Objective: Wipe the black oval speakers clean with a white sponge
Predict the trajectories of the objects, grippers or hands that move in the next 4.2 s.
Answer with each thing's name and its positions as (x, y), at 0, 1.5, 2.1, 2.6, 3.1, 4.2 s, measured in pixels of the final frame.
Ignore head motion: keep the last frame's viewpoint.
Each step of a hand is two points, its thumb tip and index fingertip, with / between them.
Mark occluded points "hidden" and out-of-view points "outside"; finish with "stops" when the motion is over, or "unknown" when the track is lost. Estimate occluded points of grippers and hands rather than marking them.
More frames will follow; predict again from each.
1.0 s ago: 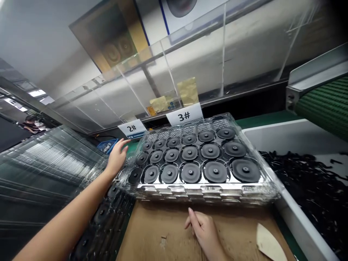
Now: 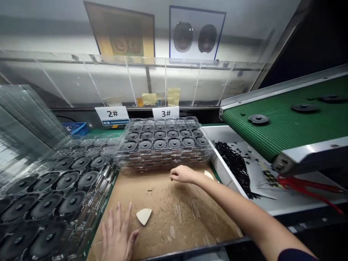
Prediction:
black oval speaker: (259, 119) outside (113, 260) (121, 257) outside hidden
white wedge sponge: (144, 215) (144, 215) (130, 222) outside (153, 253) (182, 233)
left hand: (135, 227)/(128, 206) outside/(189, 256) outside/(107, 241) outside/(115, 245) outside/(146, 233) unknown
right hand: (169, 178)/(169, 174) (194, 253)/outside (127, 226)/(126, 222) outside (159, 259)/(147, 256) (184, 230)/(171, 247)

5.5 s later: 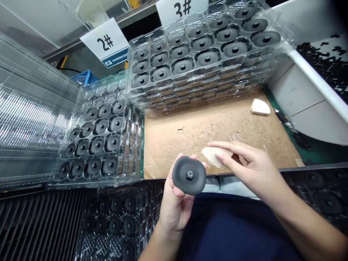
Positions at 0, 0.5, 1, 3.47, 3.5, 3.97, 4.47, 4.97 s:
black oval speaker: (189, 175) (180, 179) (194, 191) (195, 190) (195, 185) (182, 188) (183, 180) (179, 179)
white wedge sponge: (213, 155) (168, 193) (192, 159) (167, 171) (177, 157) (200, 159) (146, 202) (202, 166)
left hand: (181, 189)/(183, 157) (178, 196)/(177, 166) (182, 205)/(194, 167) (189, 188)/(196, 168) (189, 188)/(196, 168) (179, 194)/(183, 166) (176, 196)/(187, 166) (171, 192)/(176, 161)
right hand: (211, 158)/(203, 152) (187, 191)/(170, 185) (205, 158)/(187, 162) (193, 173)/(178, 172) (195, 164)/(180, 162) (207, 160)/(199, 156) (179, 186)/(163, 190) (207, 167)/(198, 163)

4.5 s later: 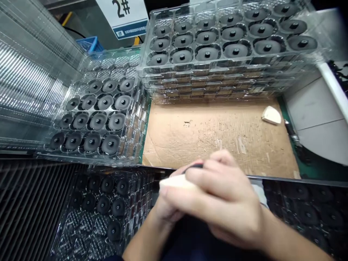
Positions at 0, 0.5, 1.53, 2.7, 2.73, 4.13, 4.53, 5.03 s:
black oval speaker: (194, 170) (192, 168) (225, 198) (190, 179) (190, 178) (265, 194) (273, 213) (299, 245)
white wedge sponge: (175, 183) (211, 160) (217, 170) (221, 153) (220, 159) (225, 152) stops
left hand: (189, 184)/(197, 157) (185, 179)/(188, 150) (222, 193)/(225, 169) (186, 195)/(191, 159) (186, 194)/(190, 158) (261, 216)/(255, 158) (301, 252)/(239, 155) outside/(277, 184)
right hand: (200, 174)/(178, 176) (214, 162)/(205, 157) (234, 190)/(205, 189) (217, 156)/(209, 147) (216, 161)/(207, 148) (278, 191)/(268, 179) (289, 229)/(286, 219) (332, 260)/(322, 252)

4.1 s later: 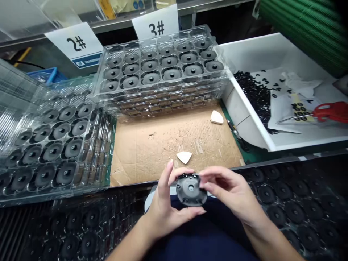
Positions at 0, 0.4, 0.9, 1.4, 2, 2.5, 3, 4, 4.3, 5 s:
black oval speaker: (191, 189) (194, 204) (211, 225) (214, 213) (186, 196) (178, 178) (177, 176) (216, 189) outside hidden
left hand: (197, 209)/(170, 162) (206, 230)/(180, 160) outside/(196, 178) (206, 222)/(210, 208) (178, 200)/(186, 199) (170, 179)/(179, 182) (167, 177)/(176, 181) (191, 185)/(190, 180) (204, 196)/(199, 199) (165, 182)/(163, 169)
right hand: (202, 184)/(198, 176) (203, 214)/(199, 207) (230, 230)/(227, 225) (229, 217)/(220, 226) (196, 199)/(197, 207) (185, 176)/(189, 189) (184, 173)/(188, 186) (223, 186)/(219, 187) outside outside

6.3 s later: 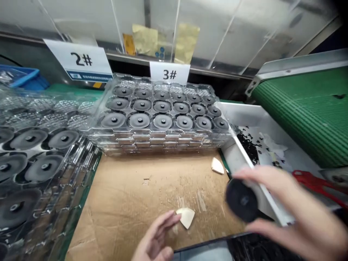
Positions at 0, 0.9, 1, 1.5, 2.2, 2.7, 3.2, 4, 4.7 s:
black oval speaker: (242, 200) (171, 245) (170, 257) outside outside outside outside outside outside
white wedge sponge: (186, 217) (186, 217) (186, 217) (186, 217) (187, 216) outside outside outside outside
left hand: (168, 243)/(172, 211) (154, 258)/(171, 217) outside/(169, 224) outside outside outside/(170, 251) outside outside unknown
right hand: (255, 223)/(246, 167) (185, 260)/(189, 208) outside/(188, 215) outside/(194, 239) (188, 221)/(183, 211) (208, 259)/(200, 245) outside outside outside

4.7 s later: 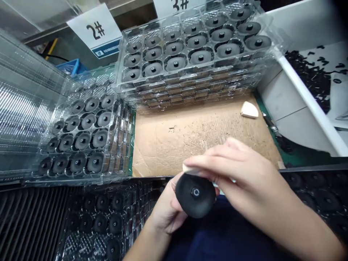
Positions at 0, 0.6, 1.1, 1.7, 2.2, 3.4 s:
black oval speaker: (182, 174) (182, 164) (184, 167) (180, 175) (198, 179) hidden
white wedge sponge: (193, 170) (208, 160) (175, 166) (173, 158) (188, 164) (195, 174)
right hand: (196, 176)/(178, 177) (206, 165)/(204, 158) (191, 167)/(177, 158) (186, 172)/(172, 161) (205, 163)/(187, 172) (230, 172)/(199, 177)

